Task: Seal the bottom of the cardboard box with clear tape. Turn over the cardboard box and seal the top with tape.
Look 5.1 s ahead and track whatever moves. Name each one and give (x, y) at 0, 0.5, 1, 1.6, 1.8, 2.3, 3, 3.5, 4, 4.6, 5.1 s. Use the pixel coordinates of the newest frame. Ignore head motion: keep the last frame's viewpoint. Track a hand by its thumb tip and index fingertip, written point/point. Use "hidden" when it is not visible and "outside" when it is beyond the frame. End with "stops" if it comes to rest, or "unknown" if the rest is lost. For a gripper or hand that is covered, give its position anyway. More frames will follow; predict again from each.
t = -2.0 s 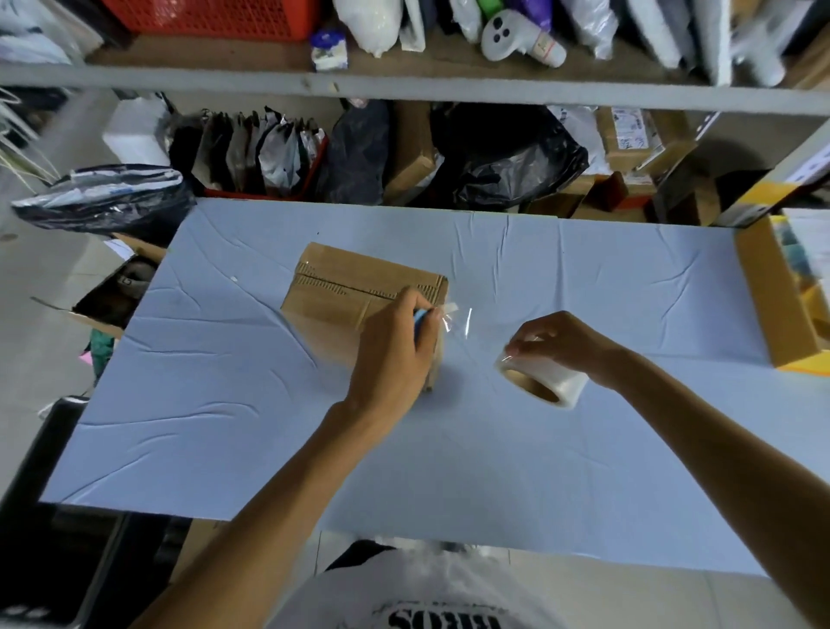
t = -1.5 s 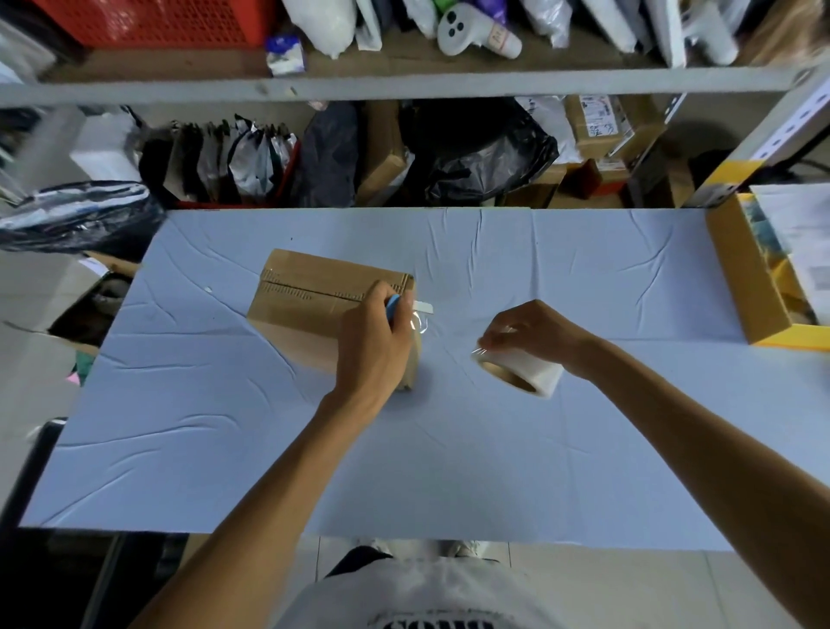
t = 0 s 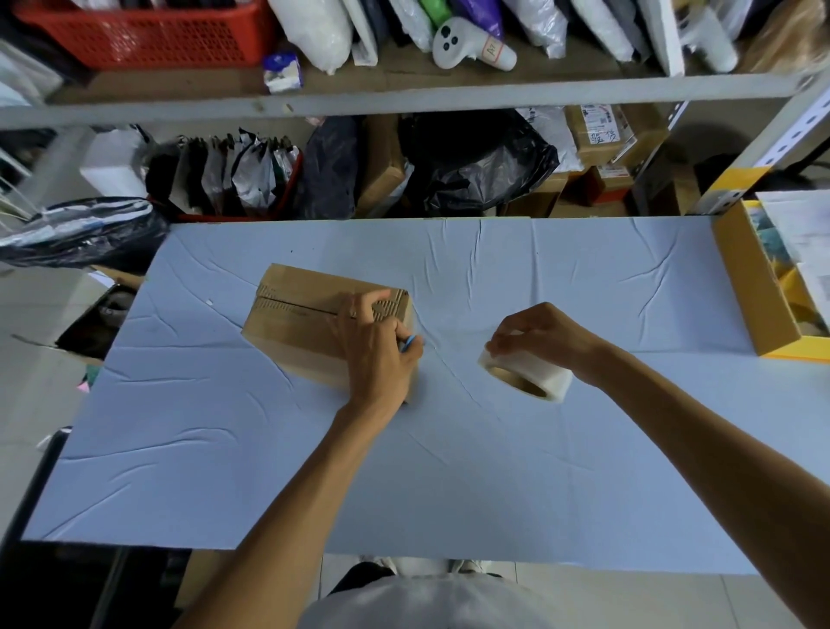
roll of clear tape: (525, 372) (518, 397) (519, 411) (498, 388) (490, 362) (499, 371) stops
small blue utility knife: (409, 341) (411, 343) (412, 343) (410, 344) (408, 343) (399, 351) (373, 441) stops
left hand: (418, 337)/(409, 348) (421, 339)/(408, 349) (423, 338)/(411, 346) (420, 339)/(409, 346) (418, 338)/(406, 349) (419, 343)/(409, 349) (388, 450)/(368, 438) (409, 318)/(393, 314) (405, 336)/(385, 283) (410, 334)/(385, 292) (372, 379)/(387, 278)
right hand: (490, 342)/(493, 350) (490, 363)/(485, 372) (492, 401)/(477, 364) (471, 385)/(488, 367) (481, 380)/(491, 348) (501, 416)/(489, 362) (424, 343)/(424, 330) (420, 321)/(419, 312) (406, 325)/(419, 317) (398, 331)/(401, 322) (496, 407)/(493, 372)

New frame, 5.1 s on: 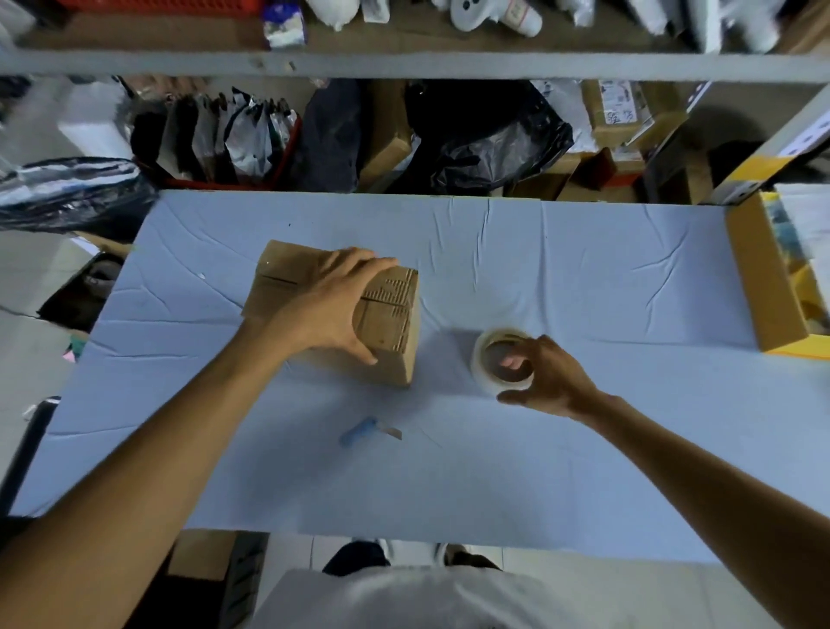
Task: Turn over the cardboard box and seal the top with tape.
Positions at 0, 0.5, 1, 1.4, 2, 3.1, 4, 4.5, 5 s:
brown cardboard box: (333, 311) (336, 329) stops
roll of clear tape: (504, 361) (508, 338) (510, 235) (485, 253) (483, 263) (486, 345) (453, 407) (440, 404) (443, 400)
left hand: (377, 365)/(395, 260) (408, 360)/(380, 254) (455, 241)/(449, 223) (427, 249)/(421, 241) (432, 258)/(430, 253) (408, 244)/(402, 239) (390, 236)/(386, 229) (394, 246)/(390, 237) (399, 264)/(399, 229)
right hand: (502, 397)/(499, 360) (504, 374)/(506, 355) (506, 297)/(511, 273) (483, 315)/(488, 297) (467, 295)/(480, 282) (472, 316)/(504, 339) (428, 334)/(466, 369) (424, 339)/(458, 369) (427, 343)/(461, 368)

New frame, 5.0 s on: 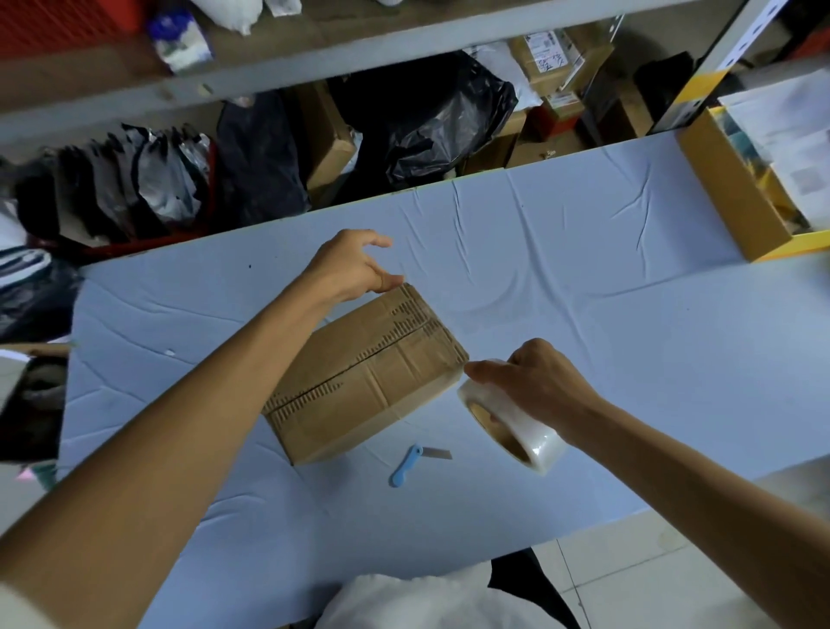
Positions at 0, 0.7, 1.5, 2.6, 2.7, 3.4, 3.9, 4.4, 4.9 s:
brown cardboard box: (363, 375) (363, 375) (363, 375) (357, 338) stops
roll of clear tape: (512, 421) (516, 420) (517, 421) (536, 396) (520, 391) (540, 390) (546, 414) (573, 419) (559, 429)
left hand: (405, 284)/(388, 244) (418, 287)/(425, 283) (450, 302)/(451, 287) (426, 331)/(444, 278) (425, 330)/(445, 276) (453, 288)/(448, 285) (459, 293)/(449, 284) (457, 297)/(449, 285) (455, 298)/(455, 274)
right hand: (470, 364)/(516, 380) (468, 365)/(505, 381) (463, 362)/(501, 377) (476, 334)/(527, 354) (475, 331)/(509, 359) (502, 333)/(505, 331) (501, 351)/(498, 359) (514, 399)/(514, 381) (527, 389)/(522, 396)

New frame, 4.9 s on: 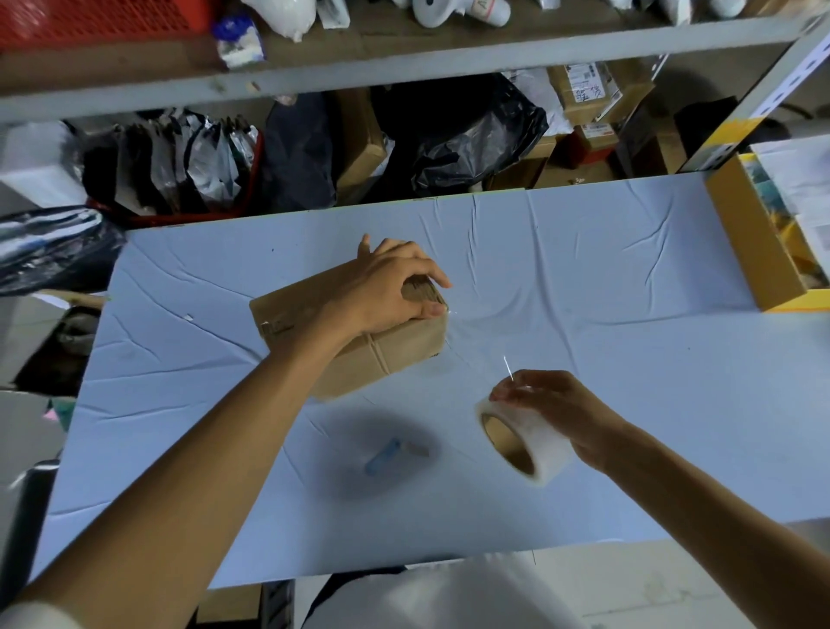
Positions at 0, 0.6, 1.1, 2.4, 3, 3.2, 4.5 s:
roll of clear tape: (524, 437) (527, 444) (529, 444) (546, 434) (544, 438) (543, 438) (557, 418)
small blue utility knife: (393, 450) (393, 450) (399, 452) (440, 307) (445, 322) (449, 327) (452, 338)
left hand: (444, 300)/(449, 278) (426, 413)/(422, 409) (412, 460)/(391, 443) (455, 299)/(445, 318) (459, 315)/(443, 328) (460, 323)/(443, 334) (451, 340)/(448, 344)
right hand: (500, 395)/(494, 401) (496, 395)/(494, 402) (496, 395)/(497, 401) (499, 385)/(501, 397) (498, 386)/(498, 398) (497, 386)/(495, 397) (516, 374)/(511, 381)

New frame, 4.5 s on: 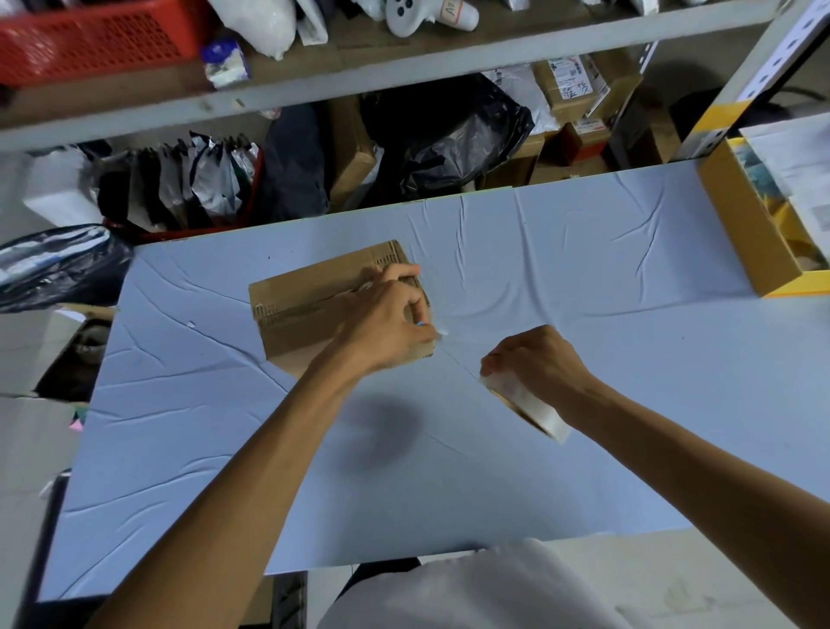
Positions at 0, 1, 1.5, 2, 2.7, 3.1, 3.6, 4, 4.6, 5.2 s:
roll of clear tape: (527, 403) (531, 412) (512, 373) stops
small blue utility knife: (423, 329) (403, 322) (392, 323) (410, 398) (413, 402) stops
left hand: (424, 331)/(418, 335) (417, 320)/(405, 323) (409, 320)/(397, 325) (436, 401)/(423, 398) (420, 397)/(401, 382) (399, 289)/(387, 274) (431, 316)/(413, 285) (425, 313)/(410, 286) (421, 307)/(411, 288) (417, 307)/(408, 290)
right hand: (489, 363)/(484, 370) (503, 380)/(492, 378) (488, 376)/(504, 321) (492, 407)/(493, 338) (434, 315)/(434, 312) (428, 304)/(426, 302) (437, 315)/(442, 299) (460, 312)/(466, 298) (416, 300)/(417, 293) (410, 299)/(409, 300)

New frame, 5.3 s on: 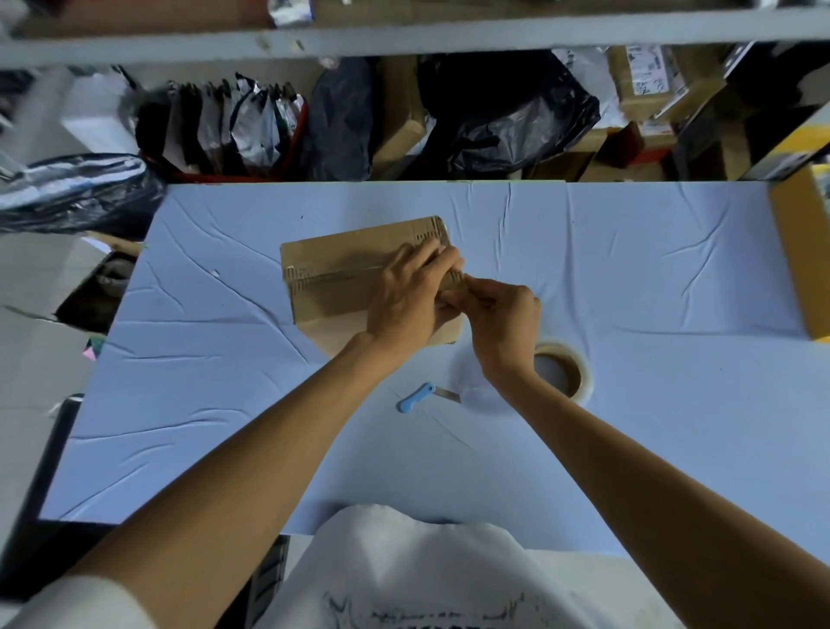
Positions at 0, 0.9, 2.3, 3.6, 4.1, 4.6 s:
brown cardboard box: (372, 288) (380, 283) (357, 300) (369, 315) stops
roll of clear tape: (555, 375) (555, 375) (555, 375) (549, 374) (559, 314) (580, 253)
left hand: (457, 302)/(450, 270) (421, 236)/(383, 190) (422, 258)/(418, 239) (418, 264)/(430, 244) (477, 266)/(483, 216) (501, 222)/(491, 226)
right hand: (453, 292)/(449, 289) (362, 292)/(409, 283) (398, 317)/(443, 289) (530, 407)/(533, 376) (539, 327)/(540, 301) (549, 275)/(556, 239)

